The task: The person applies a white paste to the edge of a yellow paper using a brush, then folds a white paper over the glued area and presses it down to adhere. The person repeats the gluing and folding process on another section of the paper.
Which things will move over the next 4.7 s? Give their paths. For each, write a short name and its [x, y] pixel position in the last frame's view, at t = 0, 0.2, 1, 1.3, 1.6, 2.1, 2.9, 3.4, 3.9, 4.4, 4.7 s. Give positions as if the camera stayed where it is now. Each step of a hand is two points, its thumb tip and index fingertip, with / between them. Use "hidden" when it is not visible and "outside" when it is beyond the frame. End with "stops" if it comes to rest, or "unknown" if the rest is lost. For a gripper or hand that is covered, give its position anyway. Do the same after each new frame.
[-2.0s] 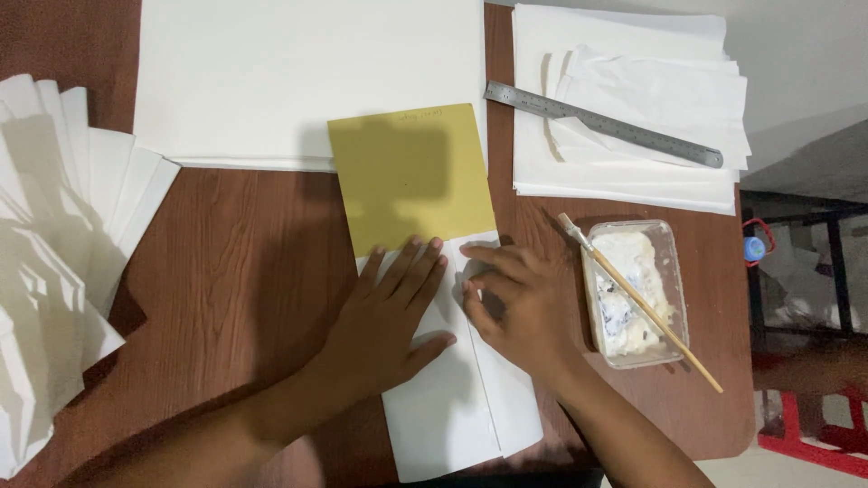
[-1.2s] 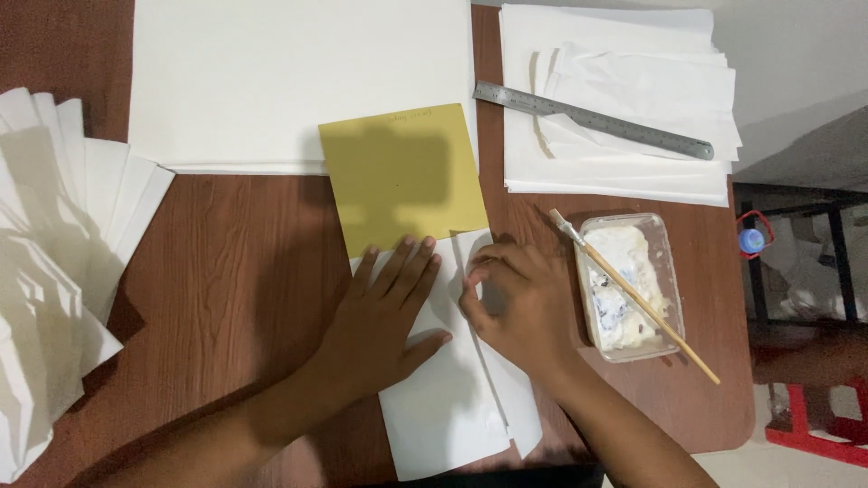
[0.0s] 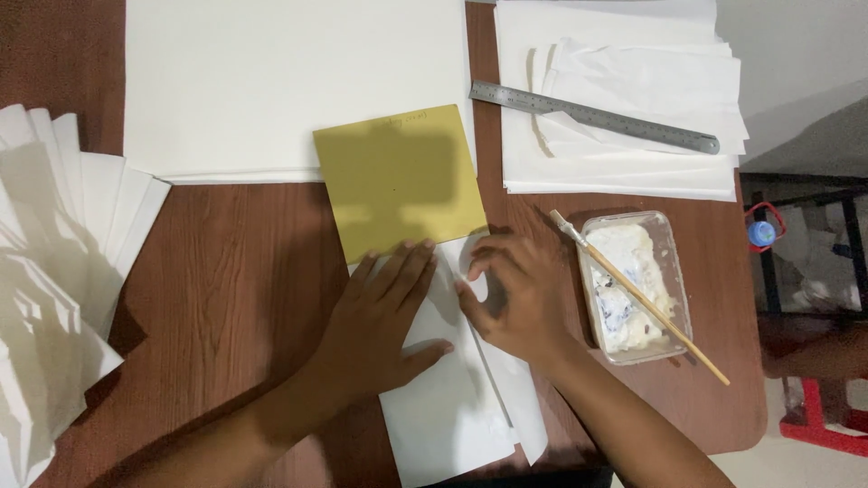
left hand: [448, 344]/[436, 261] [451, 344]/[436, 262] [452, 344]/[438, 261] [453, 343]/[438, 260] [453, 345]/[439, 261] [452, 342]/[440, 261] [458, 366]/[454, 269] [470, 407]/[470, 284] [467, 416]/[467, 280] [446, 335]/[436, 247] [441, 320]/[436, 247]
right hand: [456, 280]/[473, 279] [446, 295]/[476, 289] [464, 279]/[472, 296] [464, 278]/[474, 295] [466, 280]/[474, 297] [462, 281]/[473, 297] [501, 485]/[529, 442] [512, 456]/[521, 455] [538, 464]/[524, 438] [472, 330]/[465, 275] [462, 369]/[452, 300]

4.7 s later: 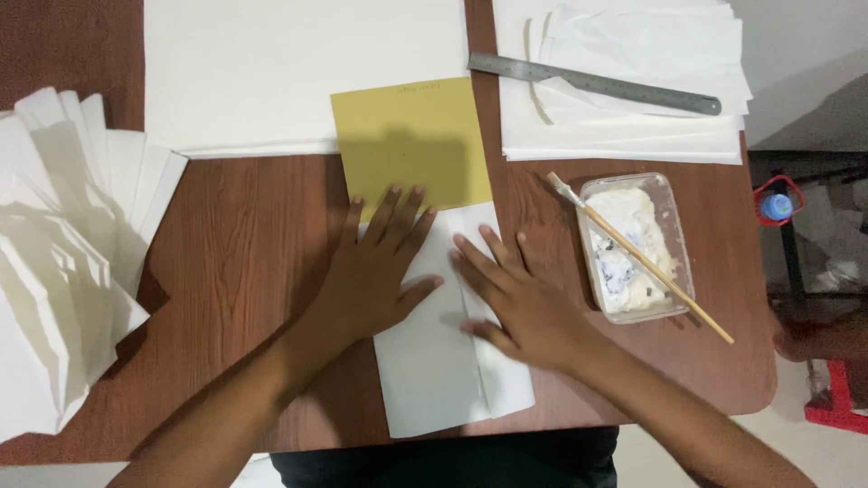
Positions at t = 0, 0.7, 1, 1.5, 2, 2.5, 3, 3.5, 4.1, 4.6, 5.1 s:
yellow card template: [411, 149] [411, 149] [411, 149] [414, 147] [410, 143] [413, 150] [413, 149] [423, 151] [442, 157] stops
left hand: [441, 280]/[435, 209] [445, 278]/[426, 204] [477, 449]/[481, 321] [429, 427]/[450, 390] [402, 396]/[433, 365] [425, 367]/[433, 327] [442, 340]/[436, 342] [459, 345]/[441, 331] [444, 346]/[441, 337] [456, 350]/[442, 335] [446, 477]/[442, 373]
right hand: [462, 326]/[451, 261] [532, 460]/[514, 407] [549, 368]/[541, 340] [550, 356]/[542, 335] [551, 359]/[541, 332] [506, 347]/[501, 341] [500, 339]/[505, 334] [514, 333]/[515, 331] [537, 408]/[507, 360] [508, 436]/[495, 371] [501, 428]/[512, 357]

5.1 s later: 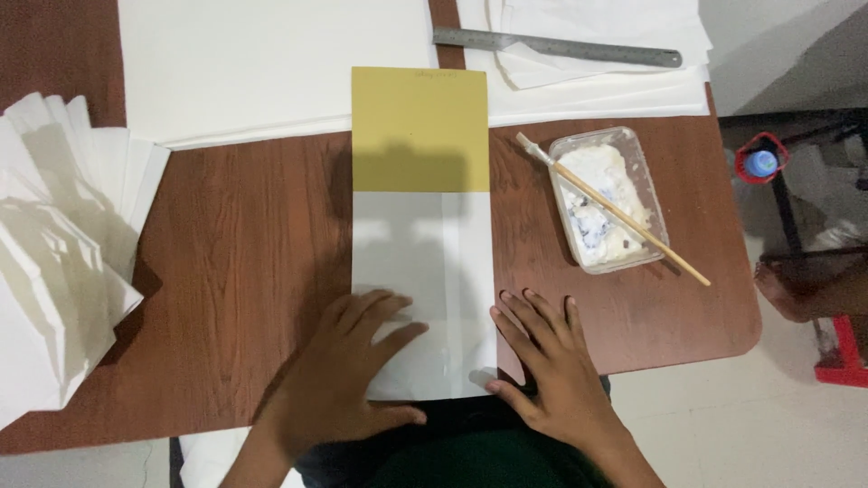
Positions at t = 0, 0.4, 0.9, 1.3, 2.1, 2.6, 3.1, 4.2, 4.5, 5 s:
white paper sleeve: [423, 294] [427, 295] [425, 299] [425, 293] [422, 273] [422, 245] [418, 239] [418, 245] stops
yellow card template: [420, 130] [425, 133] [432, 137] [424, 136] [414, 114] [402, 100] stops
left hand: [432, 423]/[423, 328] [392, 379]/[412, 343] [384, 349]/[412, 313] [407, 326]/[416, 285] [416, 277]/[386, 286] [414, 248]/[391, 261] [417, 239]/[395, 240] [407, 255]/[388, 252] [413, 231]/[403, 238] [418, 220]/[415, 227]
right hand: [488, 381]/[492, 311] [503, 351]/[494, 313] [504, 339]/[497, 322] [479, 323]/[489, 316] [440, 264]/[445, 263] [439, 248]/[456, 248] [433, 232]/[447, 237] [437, 234]/[434, 226] [440, 233]/[432, 218] [444, 239]/[434, 218]

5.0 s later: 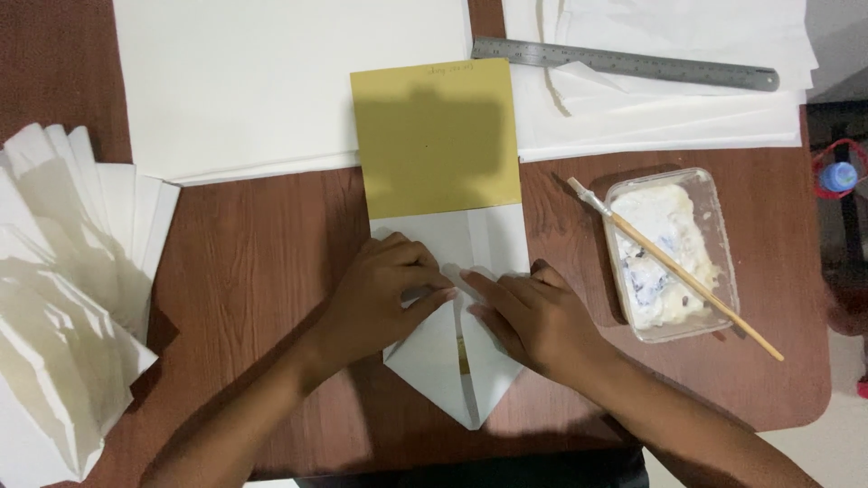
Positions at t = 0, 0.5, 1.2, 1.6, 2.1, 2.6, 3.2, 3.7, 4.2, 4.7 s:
yellow card template: [437, 138] [438, 140] [434, 143] [433, 146] [432, 147] [435, 144] [435, 138] [435, 137] [435, 140] [423, 151]
left hand: [450, 286]/[446, 292] [455, 282]/[453, 283] [456, 283]/[443, 287] [454, 289]/[443, 294] [456, 299]/[445, 290] [451, 287]/[450, 282] [450, 290]/[444, 289] [460, 297]/[449, 287] [453, 296]/[448, 300] [423, 327]/[413, 330]
right hand: [478, 304]/[467, 280] [479, 312]/[470, 276] [469, 421]/[481, 325] [469, 399]/[478, 319] [468, 381]/[473, 308] [469, 323]/[464, 308] [470, 296]/[469, 294] [475, 294]/[495, 280] [480, 308]/[483, 302] [475, 335]/[483, 325]

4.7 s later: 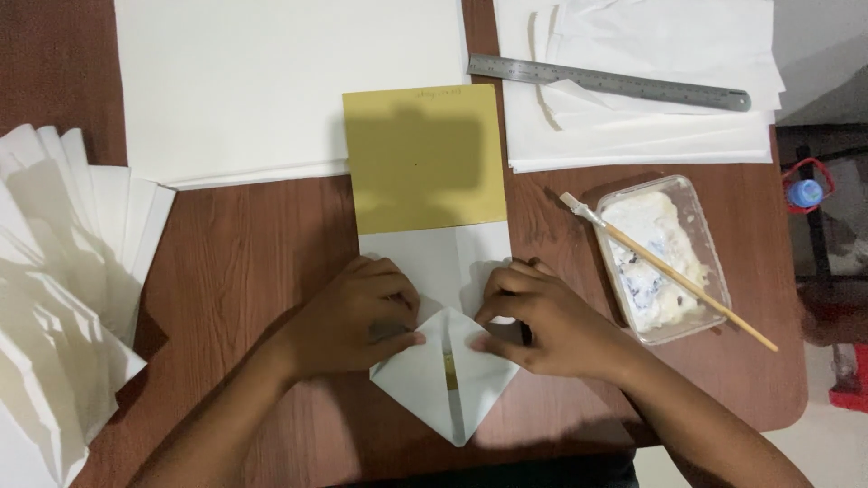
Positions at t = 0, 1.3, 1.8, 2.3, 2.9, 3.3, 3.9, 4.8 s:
left hand: [423, 331]/[413, 334] [410, 347]/[408, 343] [417, 334]/[413, 330] [402, 346]/[400, 331] [397, 340]/[390, 341] [405, 349]/[388, 351] [406, 344]/[394, 344] [427, 342]/[405, 347]
right hand: [474, 339]/[481, 329] [480, 332]/[490, 341] [443, 330]/[477, 329] [467, 337]/[474, 323] [479, 330]/[481, 330] [488, 339]/[487, 337] [485, 333]/[487, 328] [450, 344]/[480, 338]

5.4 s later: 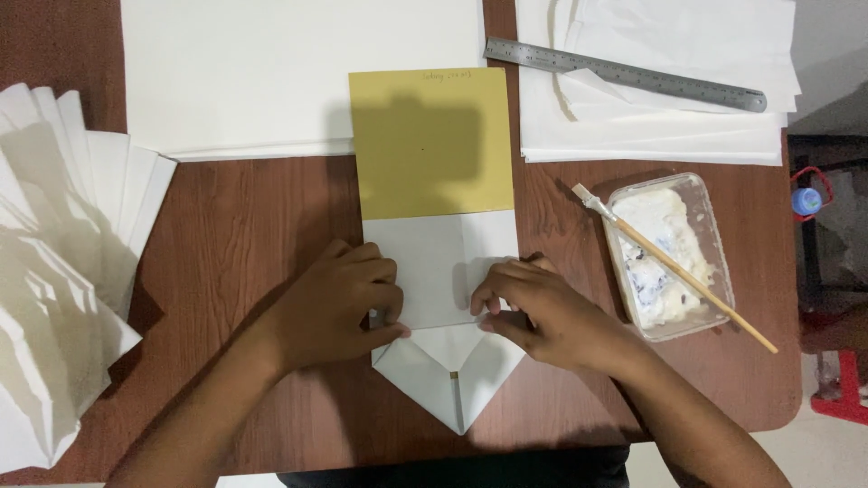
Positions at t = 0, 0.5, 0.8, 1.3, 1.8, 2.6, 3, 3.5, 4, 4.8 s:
wooden glue brush: [675, 268] [675, 268] [675, 268] [675, 268] [675, 268] [675, 268] [675, 268] [678, 253] outside [823, 340]
left hand: [405, 323]/[380, 326] [405, 324]/[387, 318] [405, 326]/[384, 321] [426, 307]/[426, 294] [423, 316]/[431, 293] [417, 316]/[448, 286] [424, 326]/[454, 280] [518, 356]/[539, 326] [704, 372]/[657, 224] [632, 368]/[616, 207]
right hand: [483, 320]/[481, 312] [453, 348]/[468, 304] [457, 382]/[469, 310] [464, 308]/[478, 293] [458, 306]/[459, 297] [456, 424]/[463, 354] [555, 410]/[552, 370] [700, 272]/[683, 255] outside [756, 267]/[730, 262]

